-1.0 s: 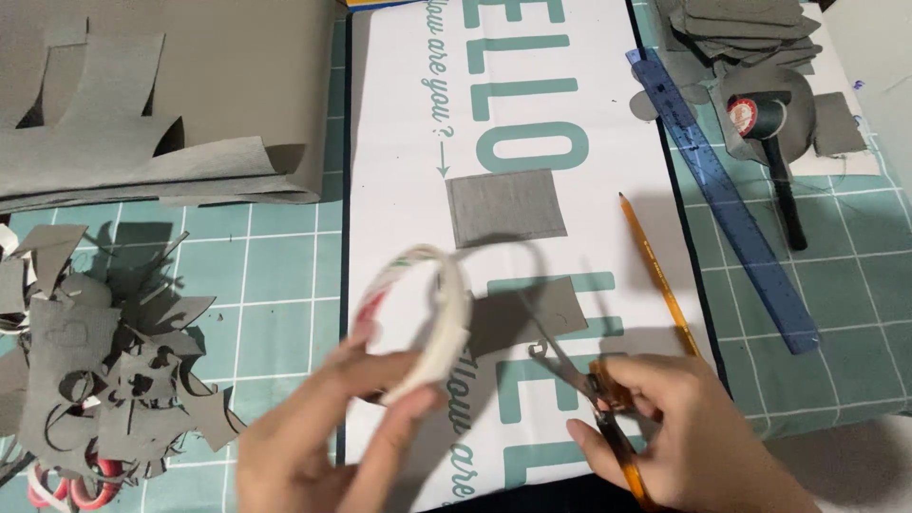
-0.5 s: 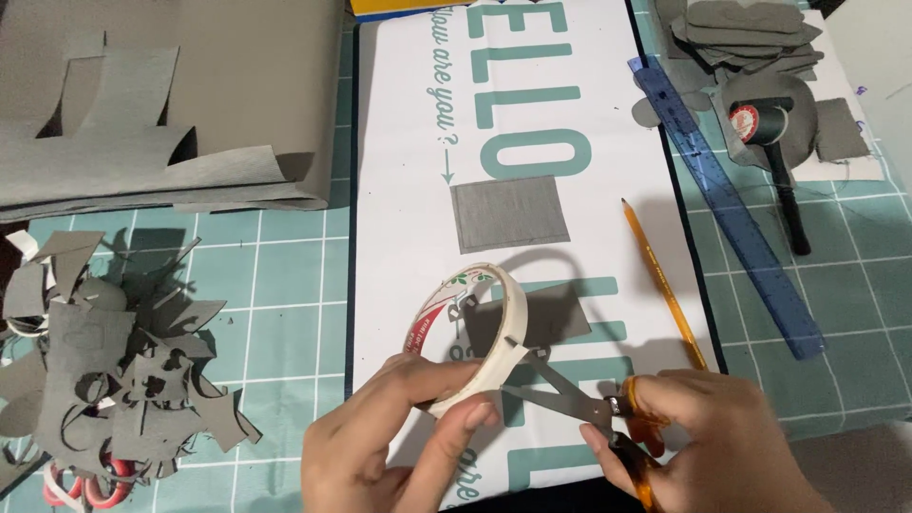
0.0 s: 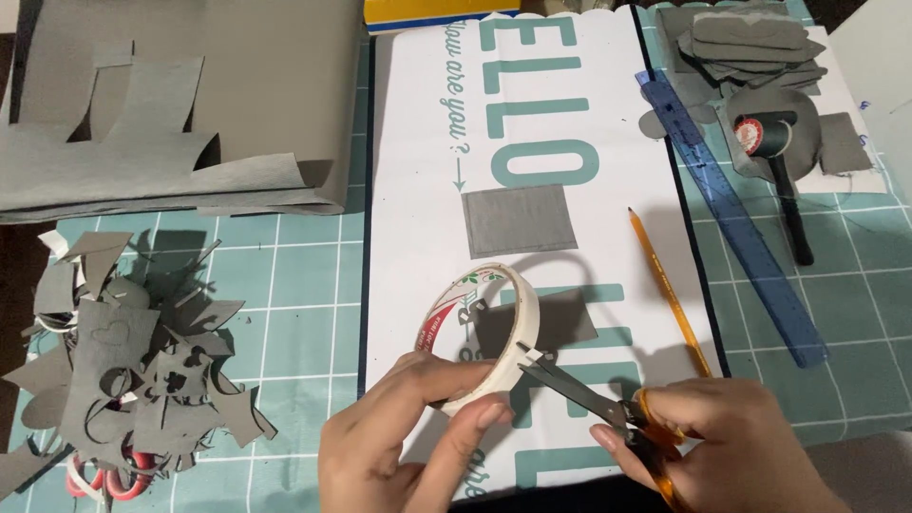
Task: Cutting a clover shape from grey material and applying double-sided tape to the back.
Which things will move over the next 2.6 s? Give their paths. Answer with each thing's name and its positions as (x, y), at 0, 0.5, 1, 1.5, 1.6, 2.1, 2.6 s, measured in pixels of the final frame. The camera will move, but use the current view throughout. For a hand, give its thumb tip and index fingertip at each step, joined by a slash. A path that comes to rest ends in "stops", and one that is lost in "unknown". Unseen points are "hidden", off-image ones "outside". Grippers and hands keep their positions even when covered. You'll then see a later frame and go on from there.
roll of double-sided tape: (477, 339) (472, 331) (533, 338) (655, 349) (666, 345) (854, 265) (862, 269)
orange-handled scissors: (623, 416) (627, 412) (708, 373) (835, 330) (877, 328) outside (690, 382)
left hand: (503, 401)/(492, 377) (496, 395)/(493, 370) (546, 408)/(544, 382) (651, 408)/(648, 408) (668, 423)/(713, 403) (527, 370)/(531, 346) (546, 308)/(565, 300)
right hand: (600, 437)/(677, 459) (594, 432)/(652, 447) (638, 404)/(688, 423) (677, 377)/(736, 388) (715, 368)/(759, 368) (903, 285)/outside (685, 424)/(730, 382)

